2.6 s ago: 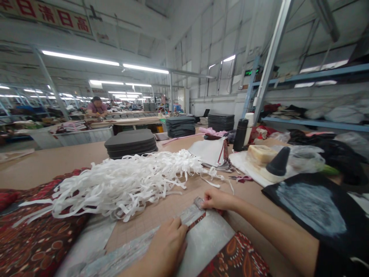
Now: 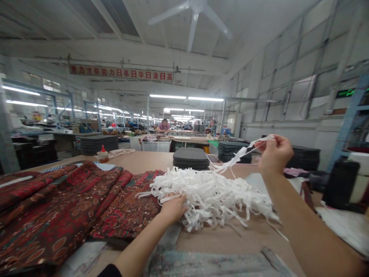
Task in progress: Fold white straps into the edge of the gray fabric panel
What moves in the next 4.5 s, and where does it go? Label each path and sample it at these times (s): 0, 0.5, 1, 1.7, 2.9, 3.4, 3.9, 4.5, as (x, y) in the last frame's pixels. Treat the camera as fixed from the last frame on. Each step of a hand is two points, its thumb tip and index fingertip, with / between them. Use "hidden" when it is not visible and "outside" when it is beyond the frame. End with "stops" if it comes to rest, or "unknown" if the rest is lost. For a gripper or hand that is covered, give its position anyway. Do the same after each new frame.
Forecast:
white strap: (245, 150) (247, 167) (265, 159) (250, 148) (221, 230) outside outside outside
left hand: (186, 207)/(185, 199) (222, 200)/(216, 187) (199, 176)/(198, 182) (216, 189)/(216, 192) (184, 218)/(184, 222) outside outside outside
right hand: (272, 138)/(273, 135) (250, 158)/(250, 160) (265, 154)/(270, 159) (254, 151)/(259, 157) (247, 236)/(255, 249) outside outside outside

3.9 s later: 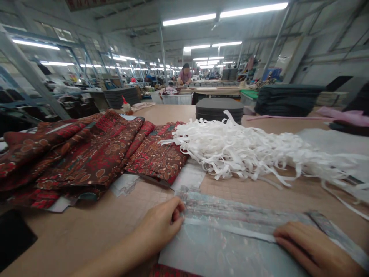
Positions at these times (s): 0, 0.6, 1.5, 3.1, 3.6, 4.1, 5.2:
white strap: (228, 228) (235, 229) (243, 230) (263, 232) (233, 225) (277, 237) (266, 229)
gray-backed patterned fabric panel: (222, 250) (222, 250) (222, 250) (222, 250) (222, 250) (258, 247) (279, 258)
left hand: (179, 220)/(184, 215) (178, 231)/(196, 225) (204, 233)/(218, 235) (228, 240)/(241, 239) unknown
right hand: (279, 242)/(276, 241) (280, 234)/(278, 240) (280, 236)/(281, 240) (315, 263)/(302, 257) outside/(343, 260) outside outside/(348, 255)

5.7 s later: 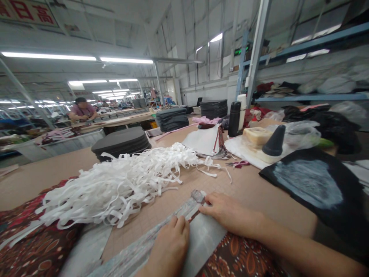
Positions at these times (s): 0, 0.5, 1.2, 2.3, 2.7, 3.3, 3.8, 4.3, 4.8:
gray-backed patterned fabric panel: (196, 246) outside outside outside outside outside outside hidden outside
right hand: (208, 213)/(203, 213) (207, 211)/(201, 218) (154, 257)/(149, 265) (182, 238)/(173, 249) outside outside outside outside outside

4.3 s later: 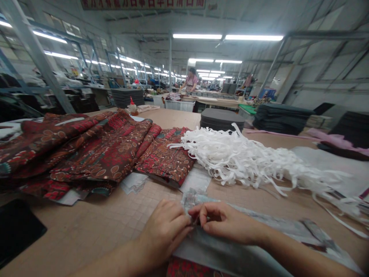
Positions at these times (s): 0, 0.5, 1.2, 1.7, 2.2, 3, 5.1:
gray-backed patterned fabric panel: (231, 255) (226, 254) (224, 251) (229, 256) (266, 256) (313, 276) outside
left hand: (190, 227)/(190, 230) (186, 219)/(186, 221) (189, 224)/(192, 222) (184, 222)/(194, 220) unknown
right hand: (207, 231)/(207, 227) (198, 213)/(193, 218) (191, 209)/(190, 211) (204, 226)/(202, 226) (332, 265)/(310, 257) (355, 263)/(330, 252) outside

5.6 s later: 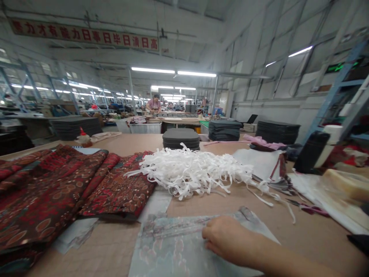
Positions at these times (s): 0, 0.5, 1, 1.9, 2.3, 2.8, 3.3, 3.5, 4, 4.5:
white strap: hidden hidden (243, 178) (197, 203) (213, 214) (195, 209) (191, 208) (192, 210) (189, 243) (188, 242)
right hand: (209, 245)/(210, 247) (190, 169)/(188, 172) (235, 164)/(234, 166) (219, 218)/(221, 219) unknown

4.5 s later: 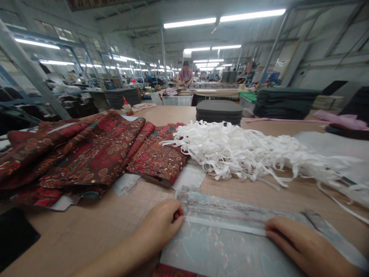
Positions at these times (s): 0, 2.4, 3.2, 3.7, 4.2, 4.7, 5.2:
white strap: (225, 225) (266, 230) (281, 233) (260, 226) hidden hidden hidden
gray-backed patterned fabric panel: (219, 250) (219, 250) (240, 238) (242, 237) (235, 236) (220, 229) (223, 231)
right hand: (269, 232)/(267, 236) (319, 263)/(297, 254) outside (355, 253)/(333, 250) (352, 262)/(329, 250) (303, 248)/(289, 242) (350, 263)/(326, 256)

